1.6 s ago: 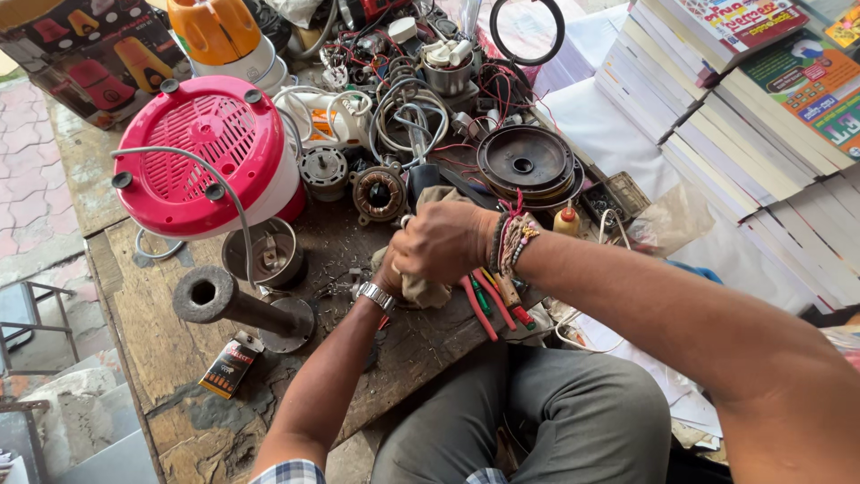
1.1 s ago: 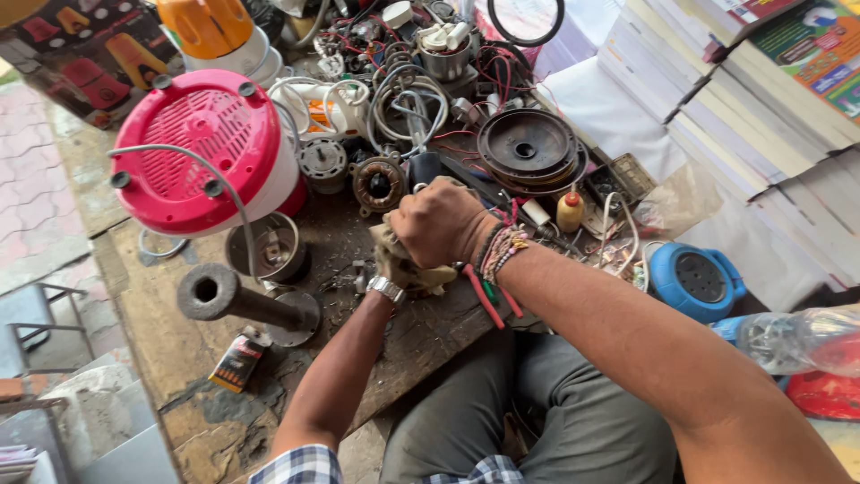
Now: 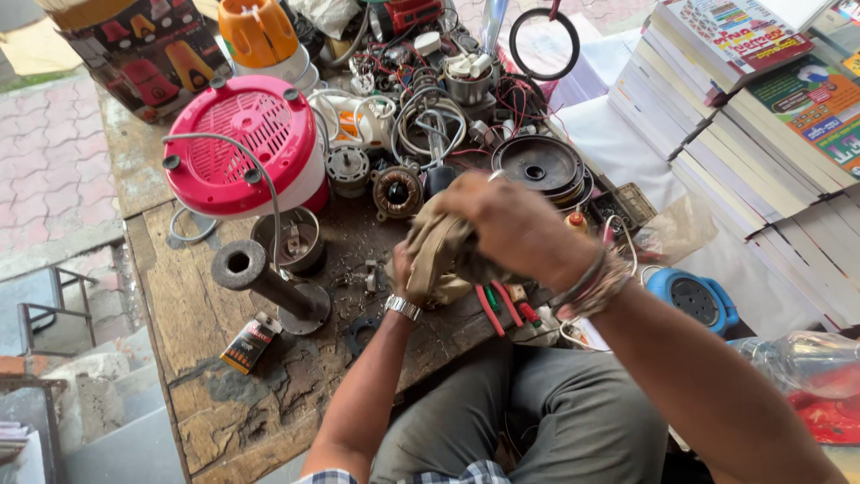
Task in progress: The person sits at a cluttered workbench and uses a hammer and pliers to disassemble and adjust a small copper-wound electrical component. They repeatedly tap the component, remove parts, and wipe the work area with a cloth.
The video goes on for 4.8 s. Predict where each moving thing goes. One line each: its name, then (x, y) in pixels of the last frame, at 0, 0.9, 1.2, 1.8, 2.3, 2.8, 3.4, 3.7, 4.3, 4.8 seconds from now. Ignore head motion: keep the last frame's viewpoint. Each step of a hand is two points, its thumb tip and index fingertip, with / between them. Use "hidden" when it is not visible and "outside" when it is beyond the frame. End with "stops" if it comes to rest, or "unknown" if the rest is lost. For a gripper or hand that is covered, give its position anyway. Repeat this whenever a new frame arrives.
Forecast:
khaki cloth rag: (437, 245) (435, 186) (434, 280) (422, 261) (443, 259) (424, 243) (400, 233) (425, 251) (421, 261) (445, 184)
small metal motor part wrapped in cloth: (446, 285) (437, 274) hidden hidden hidden hidden (432, 292) (432, 283) (432, 266) (433, 253)
left hand: (426, 237)/(439, 239) (446, 218)/(452, 241) (445, 230)/(462, 225) (445, 227)/(459, 224) (452, 237)/(459, 225) (418, 226)/(433, 221) (435, 223)/(442, 210) (428, 214)/(452, 210) (424, 226)/(434, 221) (430, 218)/(439, 207)
right hand: (470, 220)/(437, 211) (498, 210)/(478, 199) (458, 273)/(423, 277) (431, 259)/(428, 243) (451, 259)/(462, 246) (432, 235)/(442, 225) (453, 243)/(406, 230) (467, 269)/(443, 259) (430, 234)/(443, 227) (468, 189)/(462, 167)

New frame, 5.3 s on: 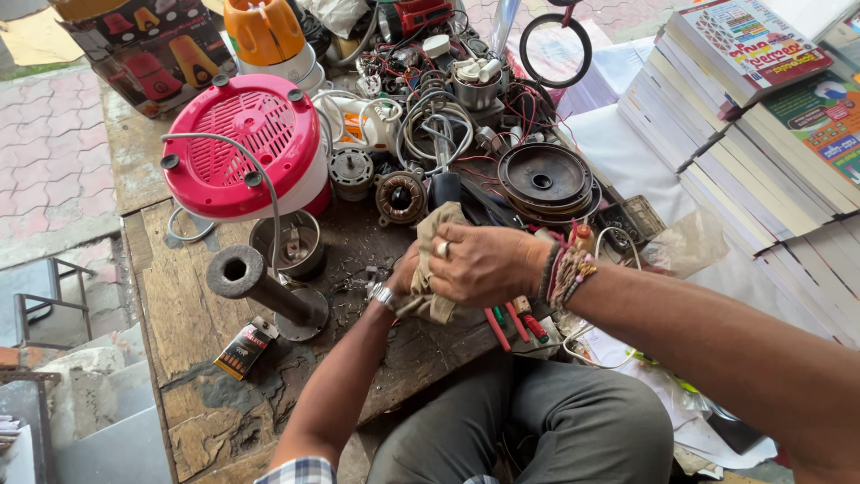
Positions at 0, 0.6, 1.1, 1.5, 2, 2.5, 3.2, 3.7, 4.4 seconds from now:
khaki cloth rag: (435, 255) (433, 216) (424, 265) (370, 232) (384, 231) (408, 243) (402, 253) (433, 265) (417, 270)
small metal motor part wrapped in cloth: (433, 273) (432, 285) hidden hidden hidden hidden hidden hidden (422, 314)
left hand: (439, 245)/(445, 258) (414, 243)/(429, 241) (412, 227)/(436, 225) (394, 255)/(400, 242) (405, 224)/(420, 219) (425, 234)/(436, 232) (416, 223)/(427, 226) (428, 235)/(435, 230) (433, 248)/(444, 234)
right hand: (447, 284)/(452, 269) (456, 240)/(453, 213) (439, 283)/(424, 270) (397, 244)/(406, 243) (420, 262)/(399, 246) (425, 228)/(422, 221) (435, 278)/(416, 267) (427, 214)/(428, 210) (458, 289)/(447, 279)

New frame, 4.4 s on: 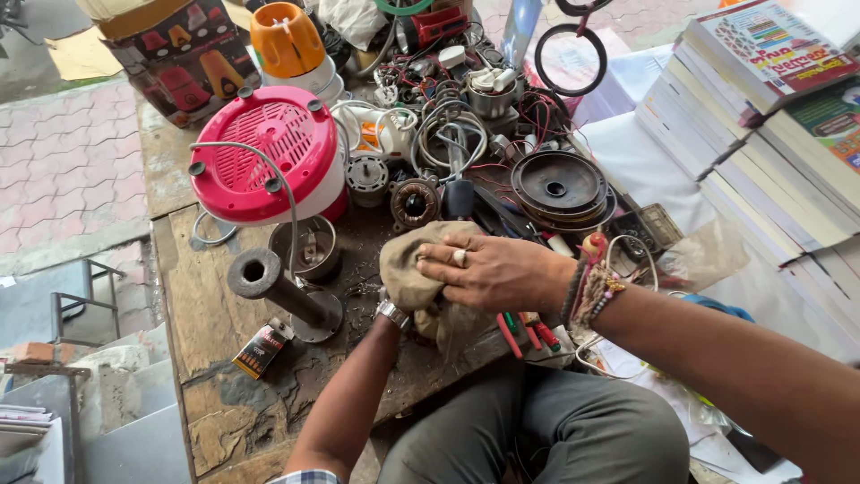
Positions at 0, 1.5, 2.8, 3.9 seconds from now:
khaki cloth rag: (423, 276) (421, 259) (428, 285) (458, 319)
left hand: (441, 254)/(452, 241) (455, 278)/(462, 253) (427, 254)/(445, 252) (439, 254)/(451, 264)
right hand: (464, 295)/(454, 286) (466, 299)/(440, 286) (437, 297)/(427, 279) (449, 279)/(448, 269)

